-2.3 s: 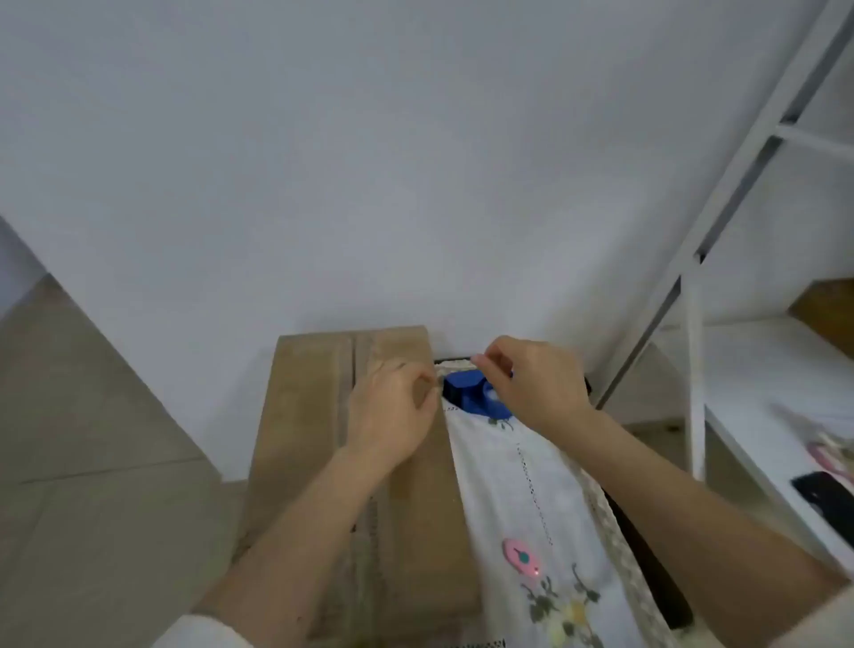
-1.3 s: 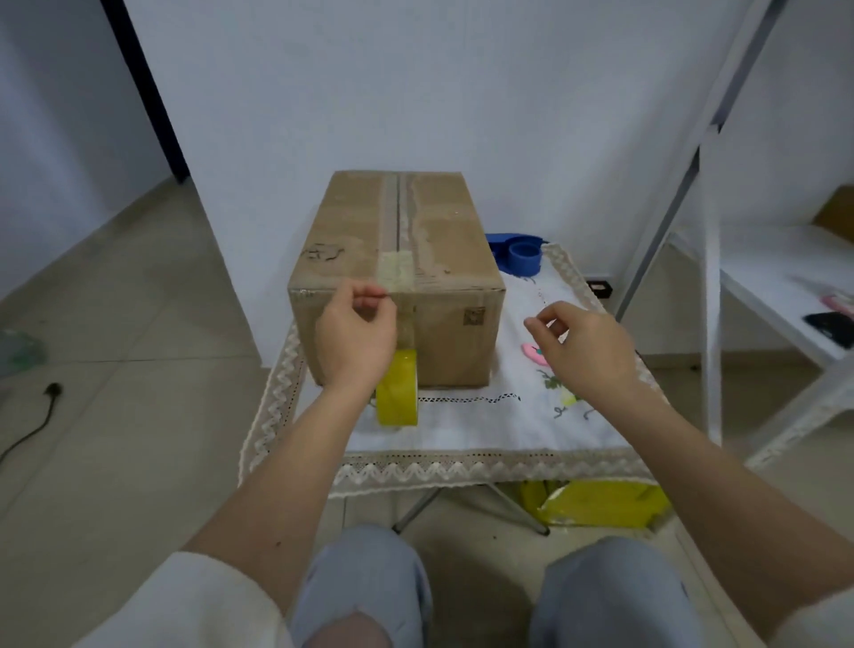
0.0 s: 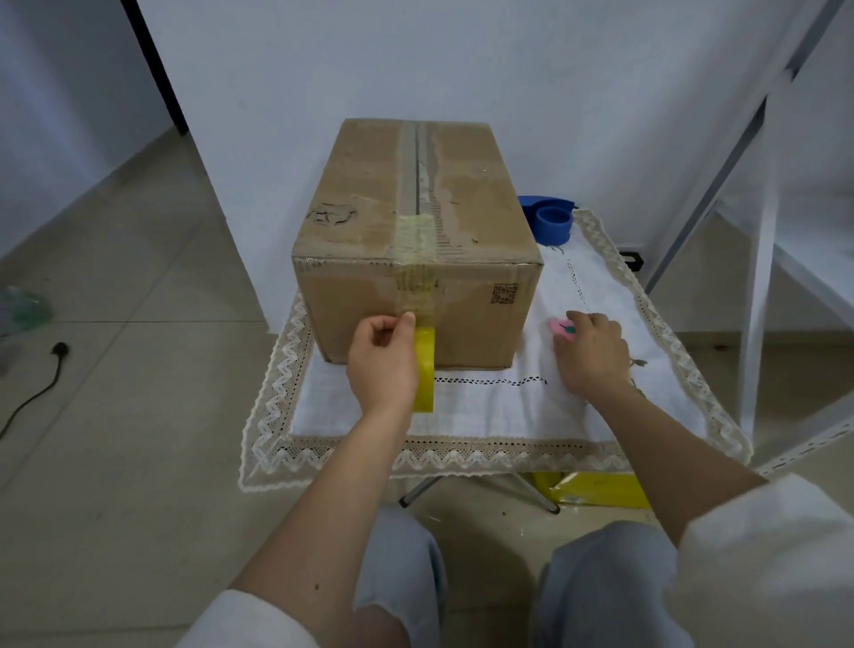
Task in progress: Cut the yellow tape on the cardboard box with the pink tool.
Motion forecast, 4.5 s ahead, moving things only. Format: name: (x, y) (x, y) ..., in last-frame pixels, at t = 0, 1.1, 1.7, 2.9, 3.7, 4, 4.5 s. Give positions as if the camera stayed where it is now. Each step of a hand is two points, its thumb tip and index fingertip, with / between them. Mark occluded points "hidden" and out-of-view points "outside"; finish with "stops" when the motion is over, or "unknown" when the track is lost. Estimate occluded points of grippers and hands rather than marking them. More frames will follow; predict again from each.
yellow tape roll: (419, 369) (417, 376) (416, 377) (422, 385) stops
small pink cutter: (563, 329) (508, 359) (446, 298) (428, 322) (413, 321) stops
left hand: (406, 310)/(405, 324) (408, 322)/(415, 326) (414, 316)/(415, 328) (403, 332)/(413, 335) stops
right hand: (564, 335)/(572, 320) (500, 350)/(480, 353) (435, 299)/(431, 298) (418, 330)/(416, 314) (402, 326)/(403, 315) (404, 320)/(408, 312) (406, 322)/(415, 316)

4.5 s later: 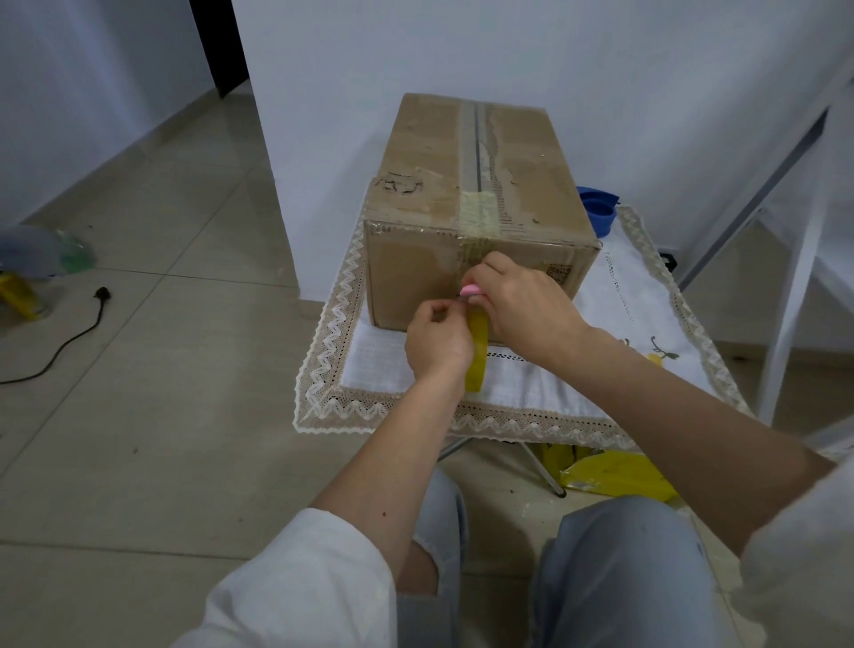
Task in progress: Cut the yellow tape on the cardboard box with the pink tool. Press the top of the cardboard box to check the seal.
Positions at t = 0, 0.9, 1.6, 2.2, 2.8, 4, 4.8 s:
yellow tape roll: (474, 351) (464, 355) (455, 353) (395, 344) (405, 352) (413, 362) (413, 362)
small pink cutter: (472, 290) (488, 289) (502, 301) (523, 348) (522, 372) hidden (521, 370)
left hand: (456, 296)/(462, 305) (473, 305)/(471, 305) (461, 302)/(463, 311) (445, 331)/(444, 334) (459, 367)/(453, 329) (423, 281)/(442, 210) (472, 263)/(432, 209)
right hand: (465, 288)/(471, 285) (477, 291)/(477, 282) (495, 302)/(497, 297) (508, 350)/(507, 340) (514, 369)/(515, 360) (470, 338)/(466, 287) (483, 253)/(519, 216)

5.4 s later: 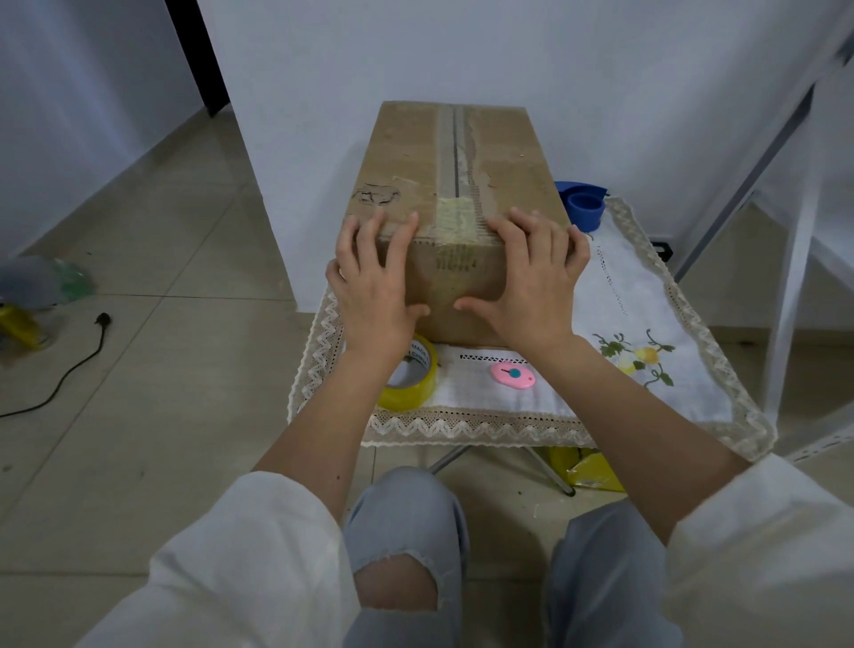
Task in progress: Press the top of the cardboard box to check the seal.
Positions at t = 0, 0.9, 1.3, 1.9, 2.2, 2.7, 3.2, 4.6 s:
brown cardboard box: (456, 224) (456, 224) (456, 224) (456, 224) (456, 224) (456, 224) (456, 224) (460, 207)
left hand: (432, 311)/(404, 221) (442, 279)/(406, 205) (453, 265)/(440, 214) (455, 243)/(459, 213) (455, 238)/(460, 219) (458, 290)/(456, 214) (442, 222)/(342, 170) (435, 271)/(342, 215)
right hand: (458, 306)/(498, 221) (459, 257)/(493, 206) (450, 255)/(452, 221) (455, 280)/(472, 221) (464, 290)/(473, 222) (466, 286)/(471, 221) (532, 202)/(578, 187) (475, 275)/(571, 215)

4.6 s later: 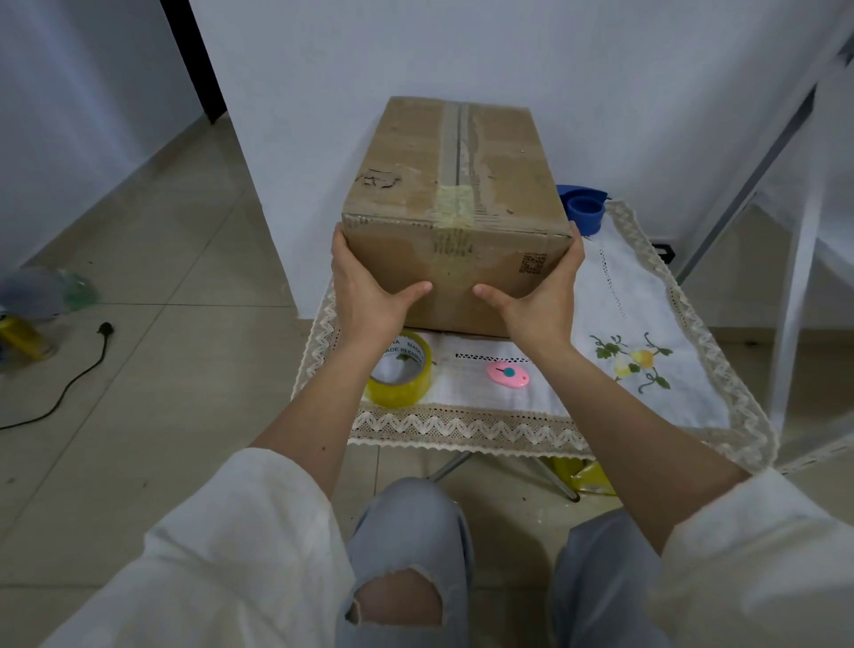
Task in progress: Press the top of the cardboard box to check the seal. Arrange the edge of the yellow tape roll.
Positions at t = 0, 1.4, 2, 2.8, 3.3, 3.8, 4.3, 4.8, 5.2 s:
yellow tape roll: (399, 370) (397, 351) (504, 414) (539, 510) (534, 522) (544, 537) (539, 545) (550, 544) (548, 550)
brown cardboard box: (456, 218) (466, 280) stops
left hand: (433, 281)/(338, 226) (431, 363)/(419, 314) (516, 420)/(484, 352) (556, 533)/(522, 447) (558, 547)/(528, 462) (563, 542)/(536, 469) (558, 531)/(521, 503) (565, 531)/(566, 544) (565, 522)/(559, 551)
right hand: (474, 285)/(569, 223) (478, 370)/(472, 356) (542, 400)/(524, 382) (549, 501)/(551, 472) (539, 509)/(539, 467) (549, 494)/(549, 488) (551, 490)/(550, 488) (561, 475)/(559, 471) (572, 471)/(568, 466)

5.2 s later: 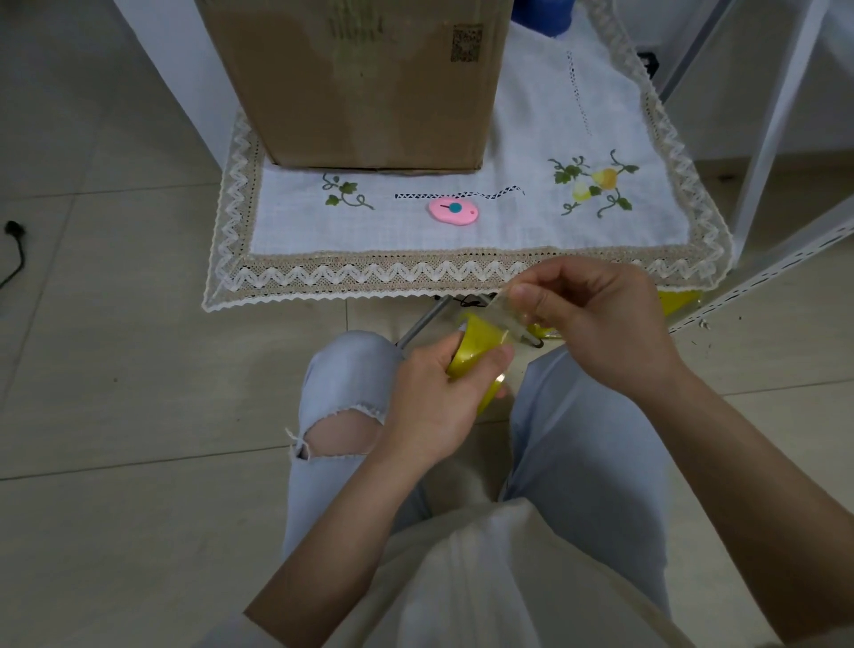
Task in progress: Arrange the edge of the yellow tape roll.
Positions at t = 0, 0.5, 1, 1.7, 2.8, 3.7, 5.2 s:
yellow tape roll: (479, 363) (477, 375) (482, 362) (491, 373) (479, 348) (486, 360) (483, 341)
left hand: (507, 343)/(500, 371) (508, 346)/(460, 313) (505, 344)/(492, 315) (484, 313)/(488, 317) (460, 294)/(475, 300) (467, 291)/(486, 310) (481, 311)/(479, 296)
right hand: (512, 290)/(509, 285) (505, 286)/(506, 283) (498, 280)/(496, 280) (510, 304)/(501, 223) (502, 304)/(499, 266) (492, 313)/(490, 280) (497, 294)/(492, 287)

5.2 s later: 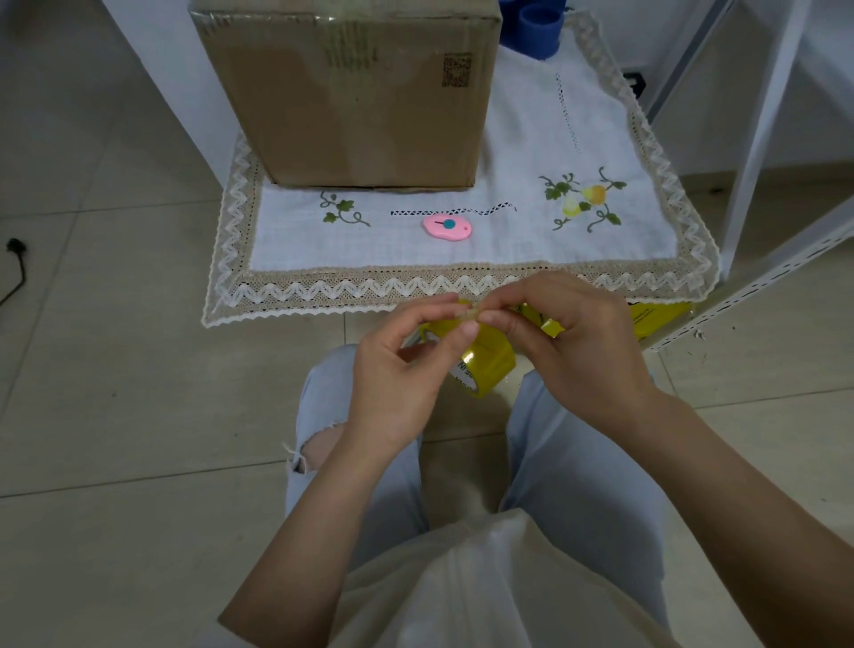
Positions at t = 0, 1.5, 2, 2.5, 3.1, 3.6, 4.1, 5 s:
yellow tape roll: (475, 354) (459, 366) (473, 352) (473, 354) (473, 335) (469, 324) (470, 325) (483, 317)
left hand: (472, 325)/(471, 310) (453, 286)/(451, 317) (450, 327)/(434, 282) (470, 328)/(442, 283) (483, 337)/(486, 334) (482, 341)/(480, 331) (485, 345)/(481, 334) (471, 282)/(480, 312)
right hand: (488, 308)/(484, 302) (472, 318)/(474, 290) (486, 303)/(483, 289) (476, 306)/(466, 290) (483, 308)/(472, 304) (486, 299)/(479, 281) (487, 295)/(486, 285) (489, 289)/(489, 300)

